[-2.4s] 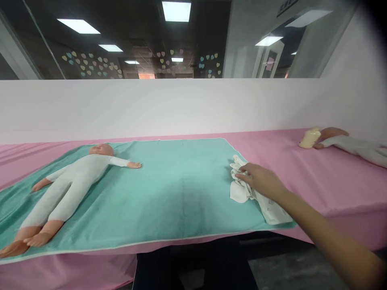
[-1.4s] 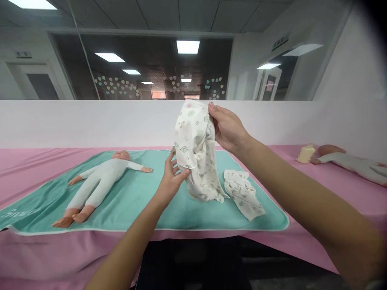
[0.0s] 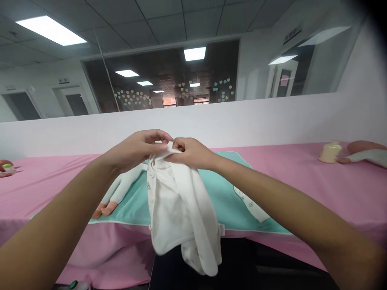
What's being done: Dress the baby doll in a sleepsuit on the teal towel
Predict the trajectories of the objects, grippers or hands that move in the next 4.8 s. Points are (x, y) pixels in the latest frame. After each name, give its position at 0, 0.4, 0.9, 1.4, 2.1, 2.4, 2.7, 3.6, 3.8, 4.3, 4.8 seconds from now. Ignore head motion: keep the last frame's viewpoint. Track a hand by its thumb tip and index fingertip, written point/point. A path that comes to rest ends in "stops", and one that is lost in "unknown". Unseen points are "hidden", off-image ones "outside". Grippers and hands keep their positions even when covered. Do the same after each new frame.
white printed sleepsuit top: (181, 208) (172, 164) (180, 166) (193, 163) (180, 180) (181, 197) (189, 192) (187, 166) (188, 164) (188, 161) (186, 161)
left hand: (169, 146)/(171, 145) (168, 139)/(170, 136) (162, 144)/(158, 144) unknown
right hand: (168, 158)/(178, 154) (184, 145)/(186, 144) (207, 139)/(207, 142) (222, 160)/(215, 155) (214, 149)/(208, 150) (207, 149)/(201, 148) (222, 144)/(217, 142) (205, 164)/(209, 166) (206, 165)/(209, 166) (192, 177)/(192, 172) (190, 183)/(191, 177)

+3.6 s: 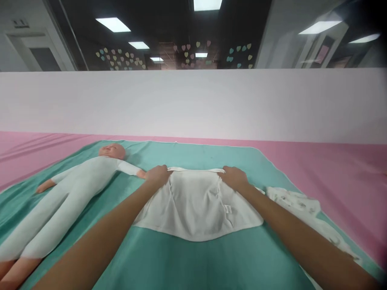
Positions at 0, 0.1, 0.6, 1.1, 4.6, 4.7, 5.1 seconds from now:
baby doll with white cloth body: (80, 183) (80, 183) (80, 183) (80, 183) hidden (209, 196) (208, 192)
white printed sleepsuit top: (195, 203) (196, 185) (203, 203) (208, 250) (208, 250) (208, 250) (159, 222)
left hand: (172, 170)/(166, 174) (174, 168)/(169, 168) (186, 191)/(187, 183) (191, 210)/(194, 195) unknown
right hand: (221, 173)/(225, 175) (220, 171)/(224, 173) (197, 197)/(197, 185) (196, 217)/(196, 197) unknown

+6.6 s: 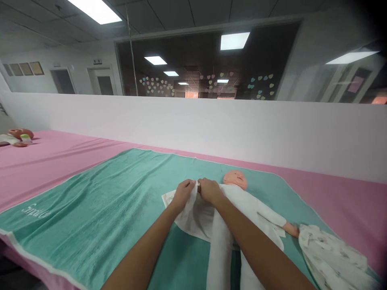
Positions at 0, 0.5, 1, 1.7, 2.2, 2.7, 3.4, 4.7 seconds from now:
baby doll with white cloth body: (237, 205) (236, 216) (227, 213) (214, 209) (217, 212) (216, 214) (206, 212) hidden
white printed sleepsuit top: (197, 213) (197, 212) (198, 211) (206, 205) (201, 214) (201, 208) (227, 219) (241, 215)
right hand: (198, 188)/(198, 186) (253, 200)/(253, 203) (240, 202)/(240, 201) (225, 200)/(222, 198) (230, 203)/(223, 196) (230, 205)/(222, 196) (242, 205)/(245, 198) (251, 205)/(241, 187)

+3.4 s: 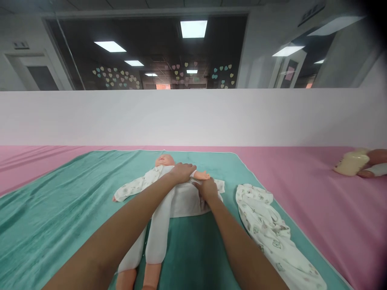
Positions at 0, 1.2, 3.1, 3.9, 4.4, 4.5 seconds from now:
white printed sleepsuit top: (184, 197) (172, 185) hidden hidden hidden hidden
white printed sleepsuit pants: (269, 228) (269, 228) (260, 259) hidden hidden hidden
right hand: (196, 182)/(200, 176) (187, 178)/(184, 167) (234, 219)/(242, 217) unknown

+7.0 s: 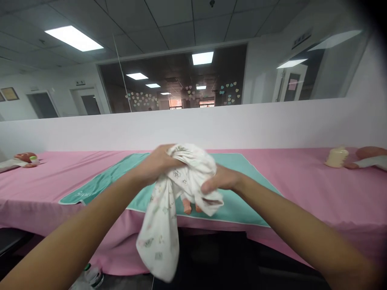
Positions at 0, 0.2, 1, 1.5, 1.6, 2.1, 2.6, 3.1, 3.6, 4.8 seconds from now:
white printed sleepsuit pants: (175, 193) (178, 185) (182, 194) (190, 214) (194, 214) (192, 219) (195, 218) (191, 205) (188, 194) (194, 192)
left hand: (190, 171)/(192, 164) (187, 168)/(191, 163) (188, 178)/(190, 166) (196, 198)/(195, 193) (199, 200)/(197, 194) (197, 211)/(198, 206) (203, 203)/(200, 197) (198, 193)/(198, 190) (180, 175)/(178, 178) (193, 173)/(194, 178)

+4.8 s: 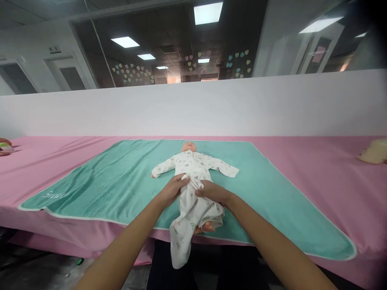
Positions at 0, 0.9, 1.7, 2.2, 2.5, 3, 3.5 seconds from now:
left hand: (192, 181)/(193, 186) (190, 192)/(195, 188) (182, 196)/(190, 189) (186, 192)/(193, 187) (183, 195)/(186, 187) (184, 191)/(184, 187) (180, 191)/(183, 185)
right hand: (193, 191)/(188, 188) (193, 192)/(188, 187) (190, 199)/(186, 192) (190, 204)/(184, 193) (188, 210)/(182, 197) (187, 210)/(183, 200) (184, 211)/(180, 201)

